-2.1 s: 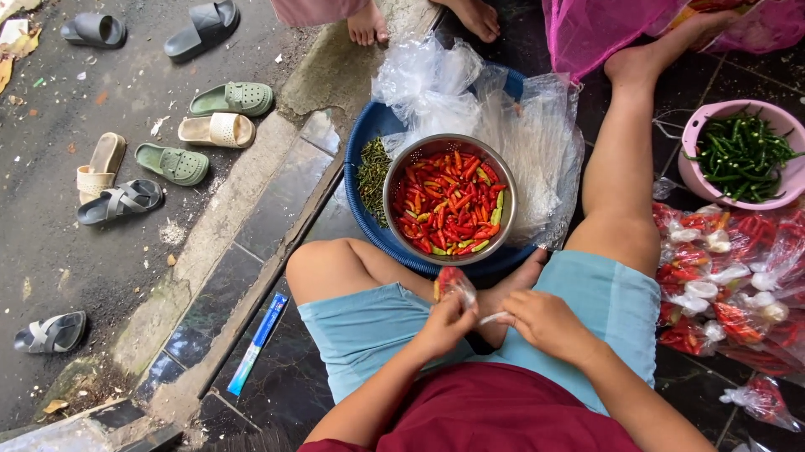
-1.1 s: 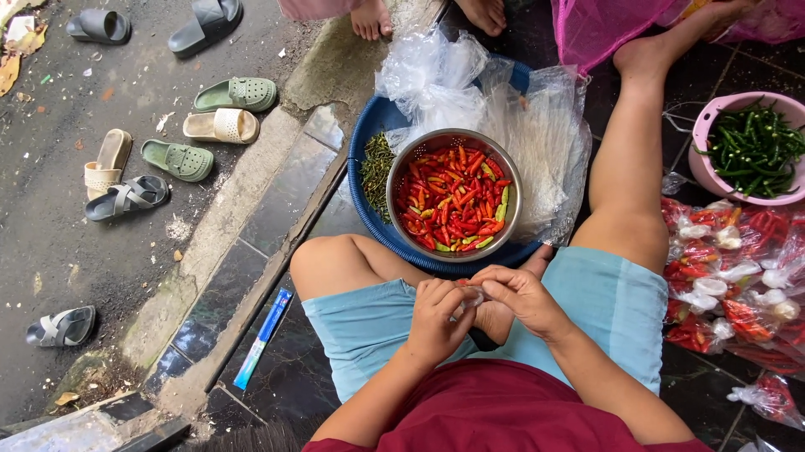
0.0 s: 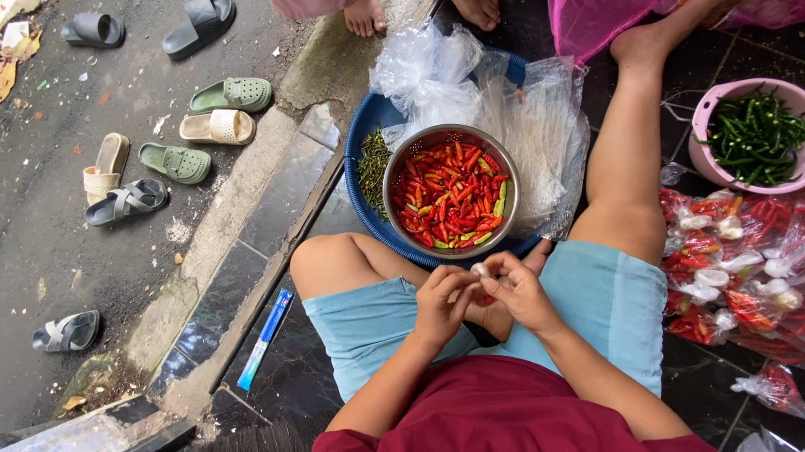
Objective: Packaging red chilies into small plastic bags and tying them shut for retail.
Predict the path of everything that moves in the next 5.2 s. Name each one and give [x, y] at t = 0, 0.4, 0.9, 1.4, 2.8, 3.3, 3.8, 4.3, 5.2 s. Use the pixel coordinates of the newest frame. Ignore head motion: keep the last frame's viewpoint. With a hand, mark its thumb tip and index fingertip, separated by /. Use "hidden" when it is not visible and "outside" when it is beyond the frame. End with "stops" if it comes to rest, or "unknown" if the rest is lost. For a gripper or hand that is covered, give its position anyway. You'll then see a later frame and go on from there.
small clear plastic bag of chilies: [483, 286] [496, 298] hidden hidden hidden hidden hidden hidden hidden
small clear plastic bag: hidden hidden hidden hidden [492, 253] [469, 282] [486, 294] [491, 292] [478, 289]
left hand: [476, 282]/[477, 278] [493, 285]/[491, 284] [479, 291]/[479, 281] [481, 288]/[480, 281] [468, 263]/[472, 260] [504, 324]/[502, 299] [483, 299]/[491, 300] [480, 297]/[475, 297] [466, 285]/[462, 285]
right hand: [475, 283]/[474, 267] [495, 297]/[496, 293] [795, 244]/[803, 241] [530, 214]/[519, 185] [507, 296]/[503, 279] [496, 298]/[500, 302] [495, 288]/[504, 298] [504, 268]/[512, 273] [469, 218]/[465, 207]

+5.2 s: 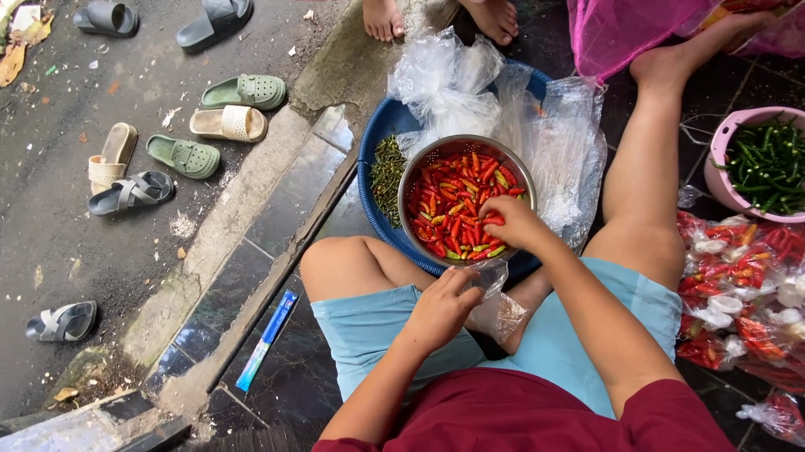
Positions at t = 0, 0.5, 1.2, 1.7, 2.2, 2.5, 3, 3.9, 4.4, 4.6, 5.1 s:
small clear plastic bag: [493, 301] [513, 308] [516, 306] [515, 301] [510, 309] [499, 301] [495, 269] [502, 274] [506, 260] [513, 265] [520, 300]
handful of red chilies: [493, 220] [515, 273] [514, 269] hidden hidden hidden hidden hidden hidden hidden hidden
handful of red chilies: hidden hidden hidden hidden hidden [467, 236] [513, 219] [504, 264] hidden hidden hidden
left hand: [481, 297]/[477, 296] [509, 296]/[503, 296] [513, 296]/[509, 293] [515, 298]/[511, 296] [496, 338]/[502, 338] [488, 327]/[484, 328] [497, 293]/[493, 294] [510, 292]/[507, 289] [516, 286]/[518, 272] [506, 308]/[476, 224] [472, 274]/[519, 299]
right hand: [485, 227]/[481, 216] [516, 286]/[502, 274] [513, 287]/[501, 259] [498, 263]/[502, 260] [465, 246]/[438, 219] [475, 248]/[464, 236] [507, 229]/[496, 216] [513, 262]/[492, 256] [497, 284]/[489, 287] [500, 274]/[486, 270] [495, 302]/[486, 303]

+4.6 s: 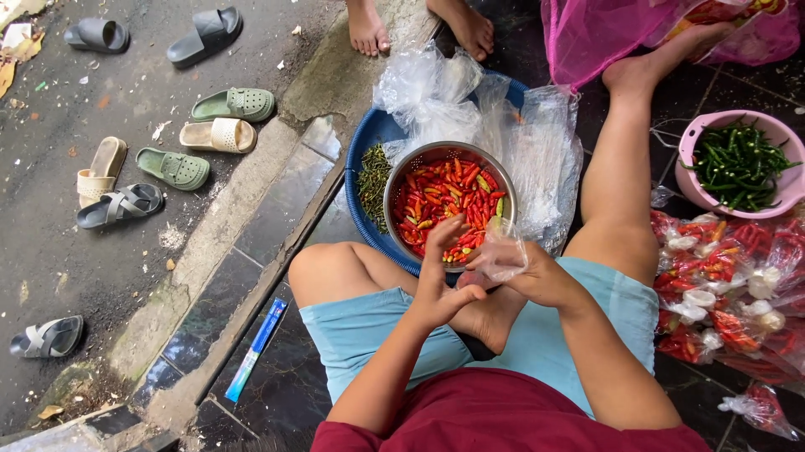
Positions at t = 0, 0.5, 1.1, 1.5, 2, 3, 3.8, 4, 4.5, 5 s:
small clear plastic bag: [496, 260] [503, 293] [490, 294] [492, 278] [501, 310] [478, 291] [496, 311] [502, 305] [502, 314] [664, 345]
left hand: [488, 300]/[459, 221] [459, 273]/[505, 297] [468, 278]/[494, 293] [506, 296]/[510, 304] [493, 320]/[490, 314] [491, 316]/[496, 315] [485, 299]/[486, 297] [500, 305]/[500, 294] [506, 304]/[505, 310] [505, 311]/[499, 312]
right hand: [483, 269]/[470, 266] [479, 296]/[470, 297] [502, 342]/[515, 296] [543, 340]/[529, 338] [507, 317]/[508, 317] [494, 300]/[493, 294] [497, 312]/[493, 314] [504, 301]/[494, 300] [500, 313]/[493, 315] [688, 336]/[686, 334]

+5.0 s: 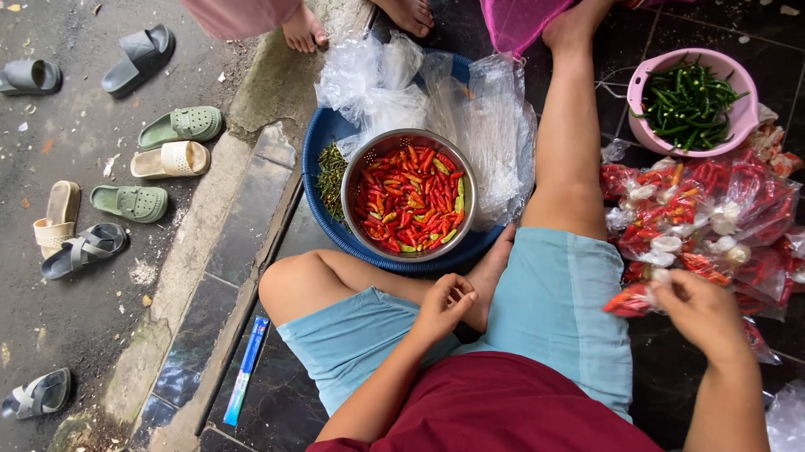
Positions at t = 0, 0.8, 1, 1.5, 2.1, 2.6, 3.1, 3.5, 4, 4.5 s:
small clear plastic bag: hidden hidden [495, 173] [453, 264] [452, 279] [449, 286] [458, 284] [450, 278] [444, 272] [418, 267]
left hand: [475, 294]/[470, 296] [475, 299]/[470, 296] [471, 296]/[467, 293] [437, 243]/[440, 230] [442, 283]/[446, 285] [468, 308]/[459, 289] [450, 291]/[445, 289] [453, 299]/[461, 296] [444, 301]/[441, 301] [418, 288]/[412, 289]
right hand: [655, 287]/[655, 284] [493, 188]/[490, 176] [498, 181]/[495, 175] [478, 318]/[460, 316] [472, 288]/[475, 283] [468, 273]/[469, 273] [471, 277]/[473, 274] [455, 283]/[453, 278] [458, 274]/[450, 265] [429, 201]/[431, 156]

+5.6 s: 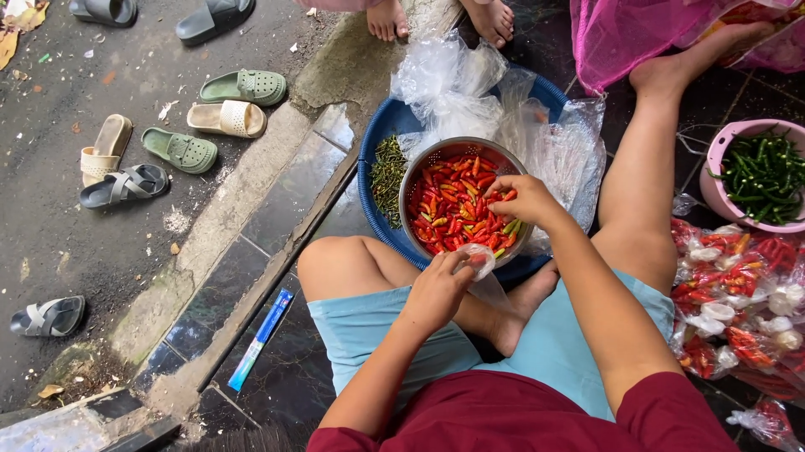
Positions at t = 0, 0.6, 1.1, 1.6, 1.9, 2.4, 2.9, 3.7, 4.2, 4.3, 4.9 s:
small clear plastic bag: [482, 271] [492, 275] [493, 274] [489, 277] [482, 279] [480, 275] [488, 277] [499, 281] [499, 277] stops
handful of red chilies: [499, 197] [502, 261] [502, 267] hidden hidden hidden hidden hidden hidden hidden hidden
handful of red chilies: hidden hidden hidden hidden hidden [481, 197] [494, 262] [504, 266] [506, 267] [500, 270] hidden
left hand: [473, 284]/[472, 277] [492, 284]/[496, 282] [494, 286]/[496, 287] [486, 297]/[488, 298] [479, 299]/[481, 301] [477, 294]/[478, 295] [485, 285]/[488, 284] [500, 293]/[503, 294] [503, 292]/[505, 293] [504, 292]/[505, 294] [525, 318]/[497, 249]
right hand: [491, 208]/[488, 194] [497, 276]/[485, 237] [504, 274]/[495, 262] [480, 202]/[482, 177] [458, 214]/[471, 180] [481, 198]/[476, 192] [495, 273]/[484, 262] [499, 276]/[492, 268] [515, 277]/[495, 258] [505, 279]/[496, 261] [509, 288]/[505, 287]

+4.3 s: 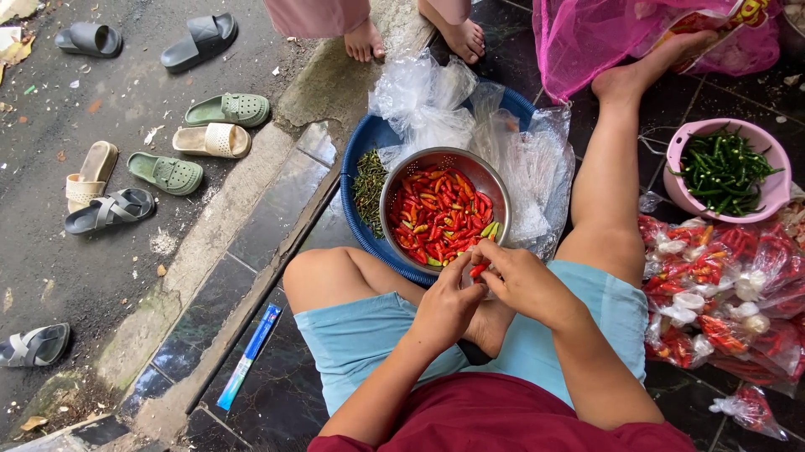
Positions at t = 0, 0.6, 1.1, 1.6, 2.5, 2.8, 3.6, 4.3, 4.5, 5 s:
small clear plastic bag: [477, 275] [480, 273] [513, 280] [503, 282] [518, 280] [481, 291] [480, 288] [479, 288] [471, 295] [480, 314]
left hand: [484, 290]/[485, 292] [502, 312]/[472, 247] [474, 313]/[473, 315] [472, 322]/[462, 310] [472, 289]/[489, 301] [486, 292]/[490, 293] [483, 316]/[486, 324] [487, 319]/[483, 319] [486, 321]/[482, 325] [474, 310]/[480, 303]
right hand: [484, 277]/[474, 260] [487, 284]/[483, 284] [608, 240]/[600, 240] [544, 257]/[558, 260] [501, 301]/[489, 309] [483, 345]/[471, 344] [492, 311]/[485, 291] [483, 311]/[491, 284] [485, 306]/[481, 300] [479, 312]/[476, 307]

